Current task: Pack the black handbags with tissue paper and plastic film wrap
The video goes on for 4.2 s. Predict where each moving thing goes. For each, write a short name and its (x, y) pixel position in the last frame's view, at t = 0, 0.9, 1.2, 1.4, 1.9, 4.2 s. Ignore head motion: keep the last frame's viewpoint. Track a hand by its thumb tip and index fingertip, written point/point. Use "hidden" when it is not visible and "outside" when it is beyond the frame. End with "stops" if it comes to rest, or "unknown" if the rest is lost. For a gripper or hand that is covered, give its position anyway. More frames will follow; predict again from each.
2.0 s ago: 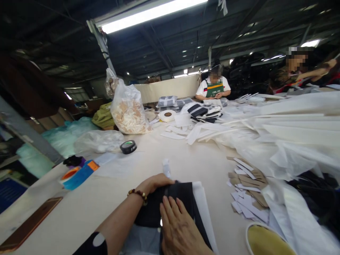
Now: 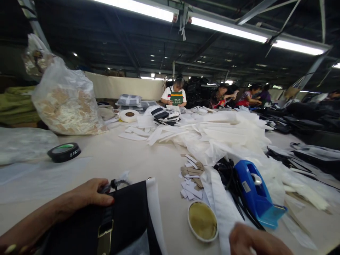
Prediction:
black handbag with gold buckle: (104, 230) (102, 239) (101, 241) (101, 240) (102, 247) (103, 246)
long white tissue paper strip: (226, 209) (227, 214) (227, 216) (227, 217) (213, 221) (220, 198)

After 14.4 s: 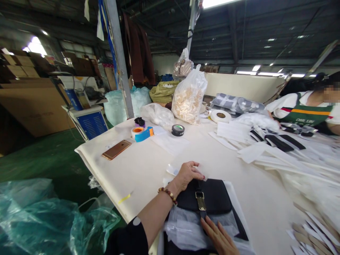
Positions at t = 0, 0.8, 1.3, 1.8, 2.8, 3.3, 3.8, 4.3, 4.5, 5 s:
black handbag with gold buckle: (205, 223) (206, 235) (208, 254) outside (205, 234) (202, 227) (201, 225) (199, 223) (202, 222) (200, 229)
long white tissue paper strip: (199, 172) (198, 194) (202, 218) (205, 245) (201, 217) (198, 215) (198, 212) (198, 208) (198, 208) (197, 215)
left hand: (205, 180)/(202, 170) (200, 210)/(199, 216) (205, 238)/(203, 248) outside (205, 247)/(203, 251) (198, 244)/(199, 249) unknown
right hand: (208, 247)/(196, 226) outside unknown

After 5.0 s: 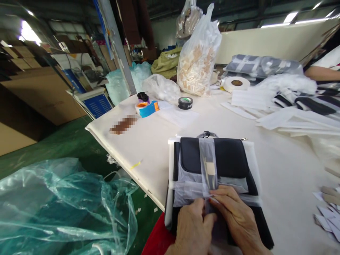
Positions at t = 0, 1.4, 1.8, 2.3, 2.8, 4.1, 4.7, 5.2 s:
black handbag with gold buckle: (214, 188) (214, 187) (216, 188) (220, 189) (220, 185) stops
long white tissue paper strip: (210, 177) (211, 177) (214, 183) stops
left hand: (209, 214)/(209, 216) (209, 206)/(210, 217) (209, 205)/(218, 208) (209, 205)/(213, 210) (208, 199)/(211, 204) (211, 198)/(205, 204) (212, 199)/(208, 204) (212, 201)/(211, 207)
right hand: (214, 199)/(207, 198) (215, 191)/(213, 189) (220, 205)/(216, 205) (224, 208)/(214, 211) (217, 206)/(208, 209) (224, 207)/(217, 208) (217, 203)/(215, 208) (216, 203)/(215, 208)

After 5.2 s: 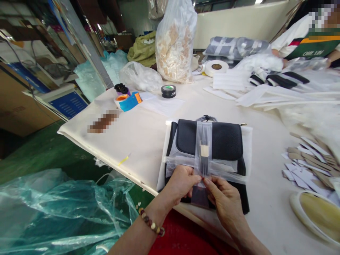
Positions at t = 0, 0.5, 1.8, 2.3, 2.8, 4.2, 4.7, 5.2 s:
small piece of clear tape: hidden hidden hidden hidden (228, 192) (200, 184) stops

